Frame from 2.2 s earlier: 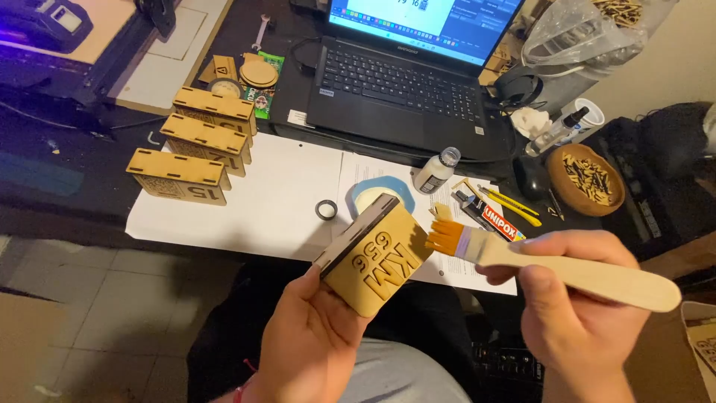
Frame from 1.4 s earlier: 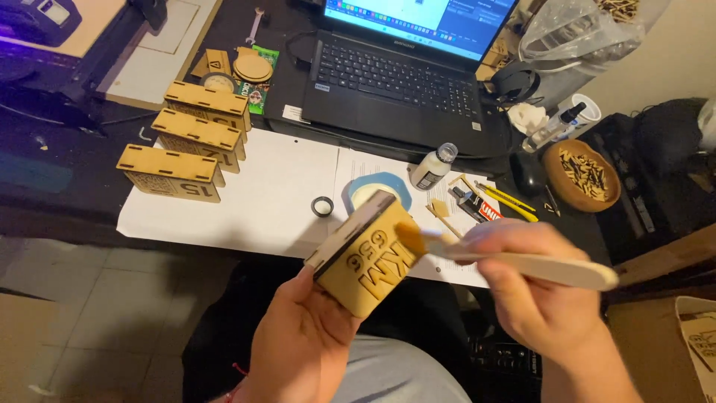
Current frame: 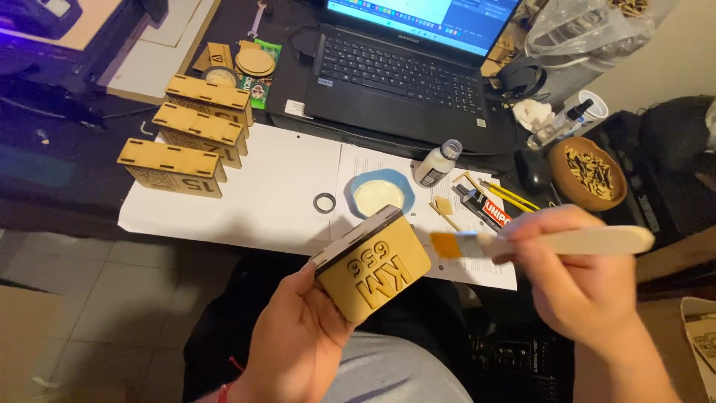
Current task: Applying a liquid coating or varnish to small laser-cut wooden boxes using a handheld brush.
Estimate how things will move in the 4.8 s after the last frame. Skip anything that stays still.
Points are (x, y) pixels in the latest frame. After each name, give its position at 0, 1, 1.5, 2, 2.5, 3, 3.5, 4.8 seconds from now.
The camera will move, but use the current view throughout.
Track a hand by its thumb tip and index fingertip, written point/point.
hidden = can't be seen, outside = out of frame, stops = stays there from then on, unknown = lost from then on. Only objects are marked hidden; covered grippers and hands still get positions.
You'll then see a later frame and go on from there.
wooden box lettered KM 656: (371, 264) (377, 265) (371, 256) (369, 256) (301, 238) (293, 235) (353, 235) (355, 243)
flat paintbrush with wooden handle: (537, 243) (486, 241) (454, 282) (438, 326) (477, 176) (469, 181) (498, 280) (470, 300)
left hand: (311, 263)/(350, 235) (320, 262)/(357, 237) (317, 266)/(347, 243) (319, 269)/(349, 245) (244, 260)/(274, 233) (230, 262)/(264, 230) (291, 252)/(323, 221) (312, 278)/(340, 245)
right hand: (527, 241)/(518, 234) (474, 238)/(465, 232) (430, 287)/(434, 276) (417, 331)/(421, 303) (466, 176)/(454, 190) (460, 179)/(456, 177) (496, 295)/(499, 274) (457, 311)/(442, 294)

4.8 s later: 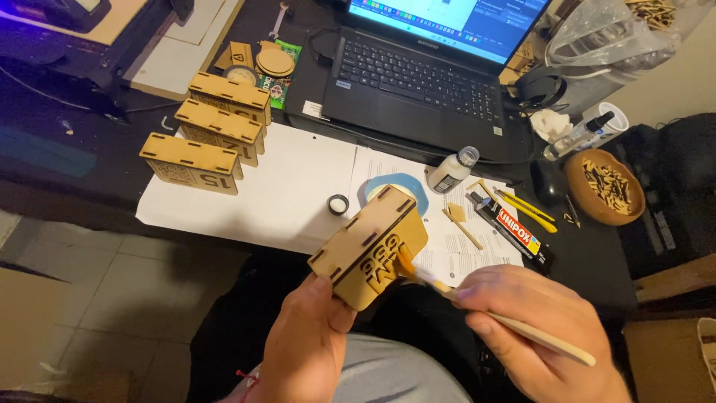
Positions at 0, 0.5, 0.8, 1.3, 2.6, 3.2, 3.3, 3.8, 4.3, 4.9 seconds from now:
flat paintbrush with wooden handle: (489, 311) (488, 308) (492, 307) (550, 318) (508, 313) (489, 324) (496, 338) (502, 335) (523, 318) (542, 321)
left hand: (326, 280)/(355, 248) (333, 284)/(359, 249) (334, 282)/(364, 250) (318, 258)/(359, 232) (306, 266)/(352, 240) (307, 268)/(342, 240) (307, 268)/(343, 238) (309, 265)/(346, 237) (308, 269)/(349, 240) (312, 269)/(355, 238)
right hand: (476, 322)/(460, 304) (470, 311)/(456, 292) (475, 312)/(459, 293) (536, 315)/(523, 302) (497, 304)/(493, 299) (493, 324)/(493, 311) (498, 347)/(499, 324) (480, 326)/(498, 314) (505, 309)/(519, 295) (523, 311)/(533, 301)

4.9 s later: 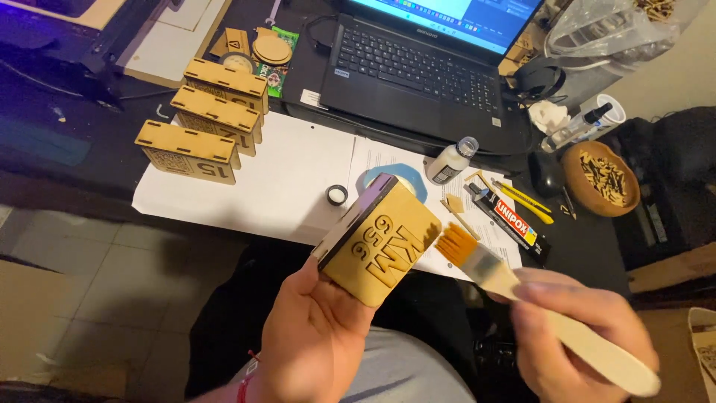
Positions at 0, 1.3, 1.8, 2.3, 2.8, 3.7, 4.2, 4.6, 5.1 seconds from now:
wooden box lettered KM 656: (378, 240) (381, 250) (380, 248) (380, 250) (383, 253) (383, 251) (378, 253) (380, 253) (384, 253)
flat paintbrush with wooden handle: (540, 310) (502, 314) (501, 314) (483, 295) (502, 332) (566, 323) (493, 325) (505, 321) (527, 338)
left hand: (310, 260)/(353, 229) (328, 268)/(355, 243) (350, 295)/(366, 259) (346, 294)/(377, 251) (351, 298)/(390, 251) (335, 275)/(381, 251) (346, 289)/(384, 246) (346, 286)/(383, 270) (340, 282)/(375, 280)
right hand: (522, 300)/(532, 290) (472, 310)/(463, 291) (477, 315)/(467, 298) (466, 296)/(462, 287) (468, 342)/(474, 310) (553, 302)/(551, 298) (461, 322)/(457, 311) (474, 315)/(468, 304) (496, 331)/(486, 315)

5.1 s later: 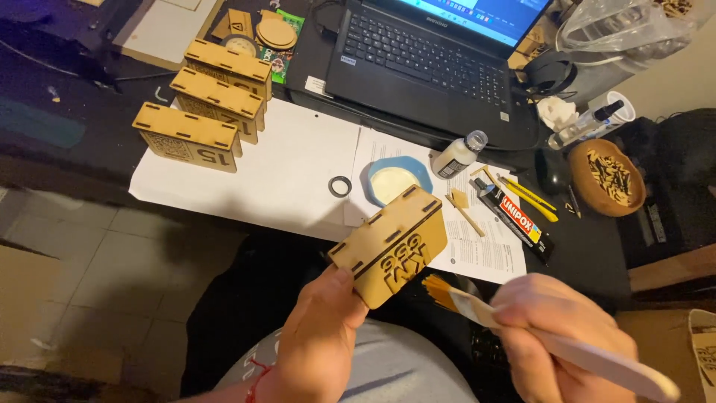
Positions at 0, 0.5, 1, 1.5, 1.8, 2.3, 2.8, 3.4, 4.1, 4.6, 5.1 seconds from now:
wooden box lettered KM 656: (390, 246) (387, 248) (384, 244) (391, 245) (387, 243) (384, 246) (394, 250) (392, 240) (397, 249) (402, 256) (394, 254)
flat paintbrush with wooden handle: (541, 337) (473, 316) (483, 322) (501, 335) (474, 328) (469, 328) (497, 313) (505, 346) (516, 333) (513, 303) (506, 286)
left hand: (344, 274)/(380, 273) (354, 279)/(384, 247) (346, 272)/(340, 307) (342, 262)/(380, 234) (338, 261)/(372, 237) (340, 263)/(385, 238) (351, 265)/(395, 235) (344, 263)/(378, 238) (337, 250)/(376, 223) (340, 255)/(383, 230) (345, 266)/(384, 240)
right hand: (510, 328)/(498, 312) (446, 314)/(443, 306) (461, 315)/(456, 308) (477, 320)/(468, 307) (449, 325)/(451, 310) (440, 327)/(439, 312) (463, 304)/(461, 288) (477, 342)/(484, 330) (480, 322)/(479, 319) (482, 290)/(477, 278) (486, 272)/(484, 266)

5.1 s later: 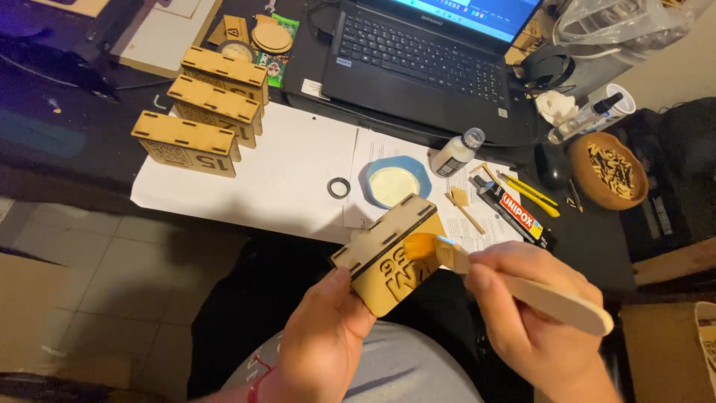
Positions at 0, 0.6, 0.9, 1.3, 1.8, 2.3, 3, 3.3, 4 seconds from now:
wooden box lettered KM 656: (392, 254) (391, 251) (394, 262) (392, 260) (393, 259) (390, 257) (403, 258) (411, 258) (420, 249)
flat paintbrush with wooden handle: (503, 283) (507, 292) (513, 293) (511, 297) (487, 327) (493, 332) (451, 353) (521, 300) (465, 336)
left hand: (342, 268)/(381, 240) (341, 265)/(376, 237) (353, 279)/(391, 258) (350, 279)/(395, 256) (351, 279)/(387, 258) (349, 279)/(375, 299) (353, 273)/(387, 243) (361, 264)/(406, 232) (360, 265)/(370, 264)
right hand: (483, 270)/(481, 263) (482, 279)/(476, 281) (486, 275)/(477, 280) (489, 283)/(486, 281) (449, 322)/(443, 316) (458, 326)/(458, 323) (424, 355)/(417, 335) (492, 290)/(483, 281) (433, 318)/(426, 318)

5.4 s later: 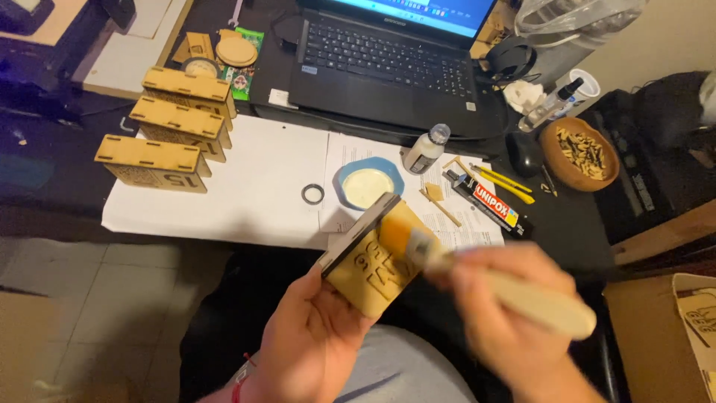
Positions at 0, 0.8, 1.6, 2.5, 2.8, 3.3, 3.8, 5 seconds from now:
wooden box lettered KM 656: (375, 255) (377, 258) (373, 245) (363, 243) (361, 246) (359, 248) (365, 249) (339, 242)
flat paintbrush with wooden handle: (484, 281) (522, 335) (419, 347) (459, 345) (480, 325) (503, 284) (478, 351) (557, 345)
left hand: (317, 266)/(358, 238) (315, 266)/(356, 237) (317, 266)/(354, 237) (297, 258)/(343, 229) (296, 262)/(342, 230) (298, 265)/(337, 234) (302, 267)/(345, 236) (290, 267)/(331, 231)
right hand: (464, 267)/(461, 259) (486, 303)/(495, 316) (383, 330)/(405, 326) (429, 328)/(450, 338) (456, 309)/(468, 329) (485, 270)/(495, 263) (473, 365)/(463, 336) (546, 326)/(537, 324)

